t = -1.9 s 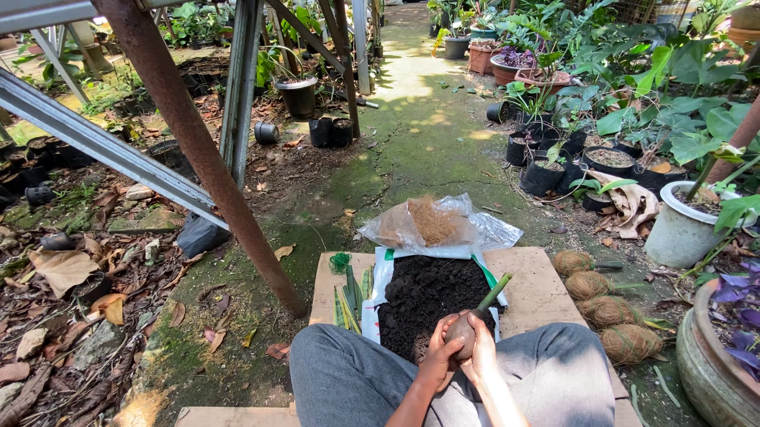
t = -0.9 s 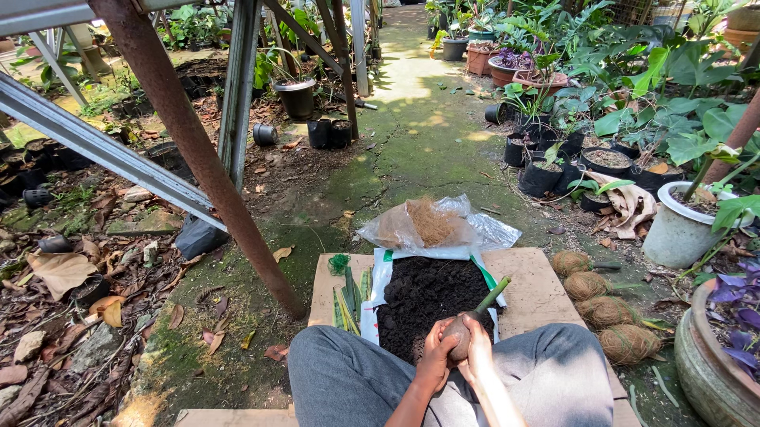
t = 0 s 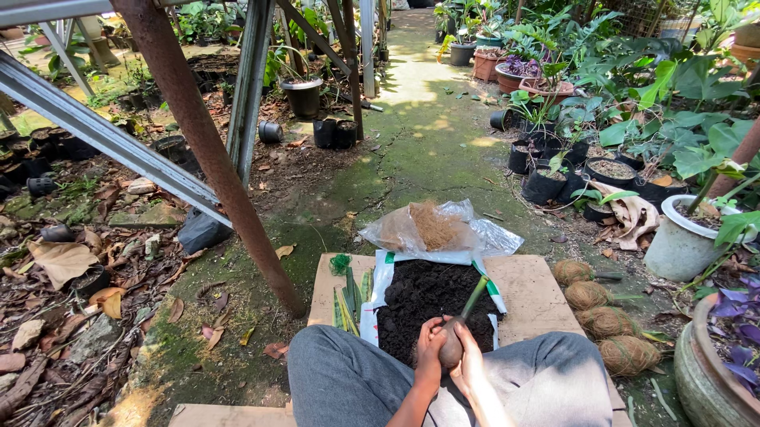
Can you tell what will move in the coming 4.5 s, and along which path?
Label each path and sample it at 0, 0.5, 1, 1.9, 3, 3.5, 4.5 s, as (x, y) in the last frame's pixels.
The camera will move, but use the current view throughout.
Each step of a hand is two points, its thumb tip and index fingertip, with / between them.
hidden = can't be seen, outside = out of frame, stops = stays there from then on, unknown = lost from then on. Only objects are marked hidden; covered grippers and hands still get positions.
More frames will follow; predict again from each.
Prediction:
soil ball with green stem cutting: (451, 342) (458, 334) (436, 353) (437, 371) (454, 347) (444, 343) (450, 350)
left hand: (443, 333)/(441, 319) (438, 325)/(440, 319) (425, 318)/(432, 329) (428, 329)/(440, 333) (437, 323)/(460, 329) (436, 331)/(446, 323) (450, 339)/(451, 320)
right hand: (460, 325)/(446, 321) (454, 326)/(460, 317) (434, 348)/(429, 344) (423, 359)/(430, 365) (447, 336)/(452, 330) (452, 335)/(449, 329) (464, 338)/(453, 336)

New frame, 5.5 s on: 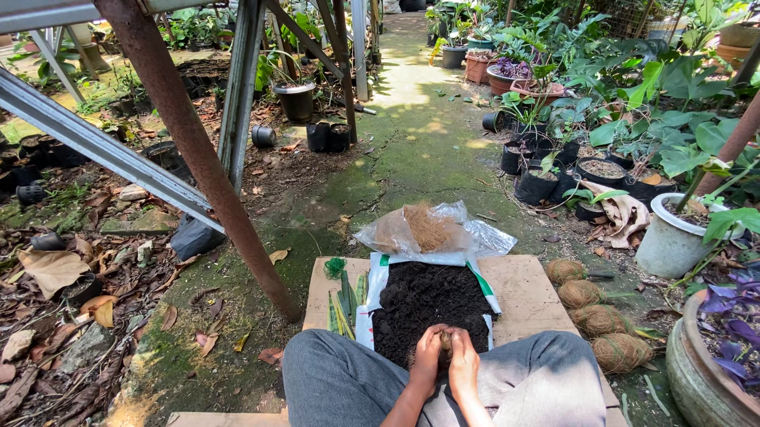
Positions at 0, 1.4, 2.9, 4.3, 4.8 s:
left hand: (440, 334)/(448, 327) (423, 328)/(433, 327) (426, 326)/(438, 331) (430, 329)/(439, 325) (440, 333)/(448, 331)
right hand: (459, 336)/(450, 333) (443, 338)/(441, 333) (448, 331)/(438, 337) (450, 333)/(445, 335) (457, 333)/(445, 333)

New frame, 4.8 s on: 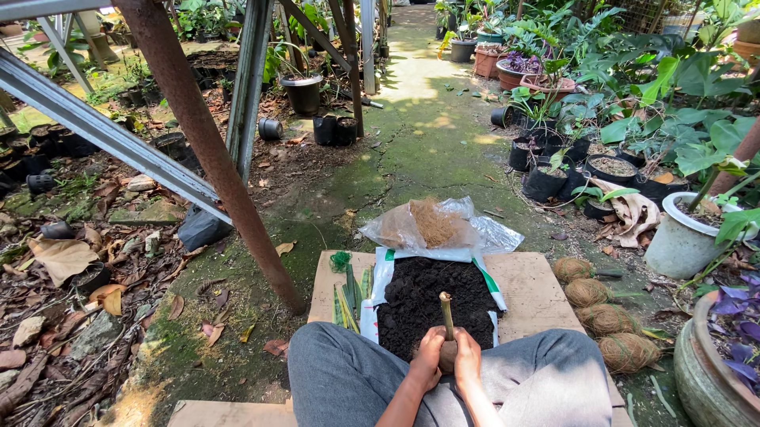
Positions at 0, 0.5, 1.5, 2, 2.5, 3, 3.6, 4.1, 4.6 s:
left hand: (443, 330)/(450, 328) (433, 327)/(444, 330) (424, 326)/(444, 324) (438, 330)/(441, 320) (440, 327)/(449, 325) (434, 328)/(450, 331) (438, 330)/(445, 334) (431, 331)/(442, 330) (437, 330)/(447, 334)
right hand: (460, 330)/(448, 330) (445, 332)/(440, 330) (443, 332)/(441, 320) (457, 323)/(443, 327) stops

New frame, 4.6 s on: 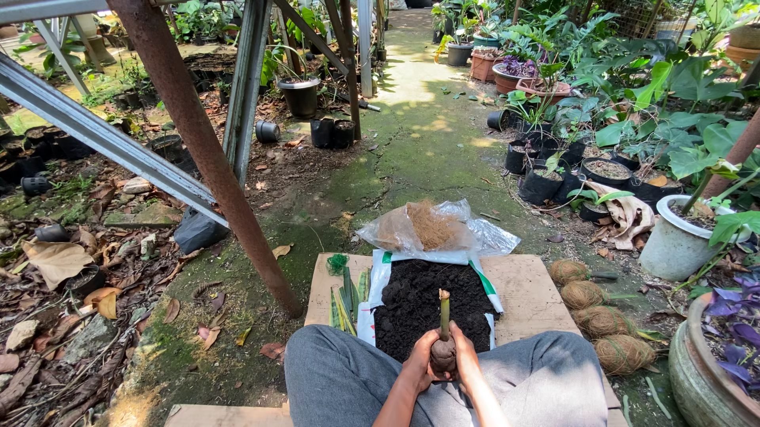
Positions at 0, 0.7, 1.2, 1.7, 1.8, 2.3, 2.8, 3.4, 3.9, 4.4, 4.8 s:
left hand: (437, 331)/(446, 335) (435, 328)/(445, 326) (436, 330)/(447, 330) (431, 327)/(444, 331) (429, 327)/(443, 330) (426, 327)/(443, 335) (424, 328)/(438, 337) (434, 327)/(446, 335) (437, 330)/(446, 336) (438, 327)/(446, 334) (419, 322)/(437, 334)
right hand: (455, 325)/(441, 333) (451, 331)/(437, 332) (452, 329)/(437, 332) (454, 329)/(438, 331) (453, 329)/(437, 330) (440, 332)/(437, 328) (442, 330)/(436, 330) (454, 330)/(442, 334) (456, 331)/(443, 337) (450, 332)/(438, 342) (447, 325)/(430, 333)

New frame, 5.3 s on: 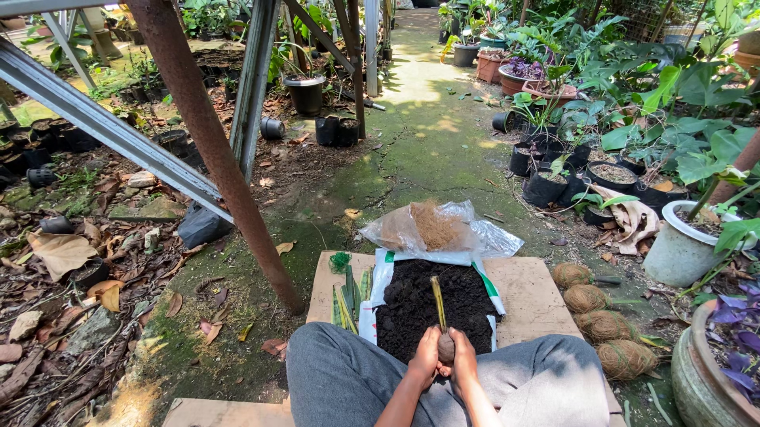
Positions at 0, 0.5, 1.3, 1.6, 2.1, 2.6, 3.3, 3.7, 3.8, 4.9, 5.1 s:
left hand: (435, 327)/(445, 334) (437, 325)/(436, 315) (440, 329)/(447, 334) (441, 329)/(450, 333) (436, 323)/(439, 327) (448, 328)/(438, 335) (438, 326)/(434, 332) (448, 332)/(440, 314) (450, 334)/(442, 314) (445, 327)/(446, 324) (442, 327)/(442, 329)

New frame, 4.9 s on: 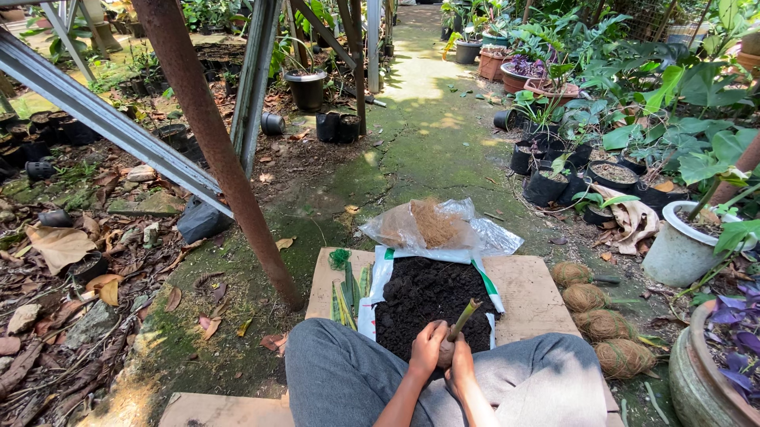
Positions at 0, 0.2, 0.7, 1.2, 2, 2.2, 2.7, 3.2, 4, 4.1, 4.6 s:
left hand: (443, 325)/(444, 322) (440, 325)/(439, 327) (437, 327)/(441, 325) (453, 336)/(449, 321) (448, 332)/(442, 315) (446, 331)/(439, 324) (438, 332)/(445, 327) (431, 329)/(439, 328) (436, 330)/(443, 321) stops

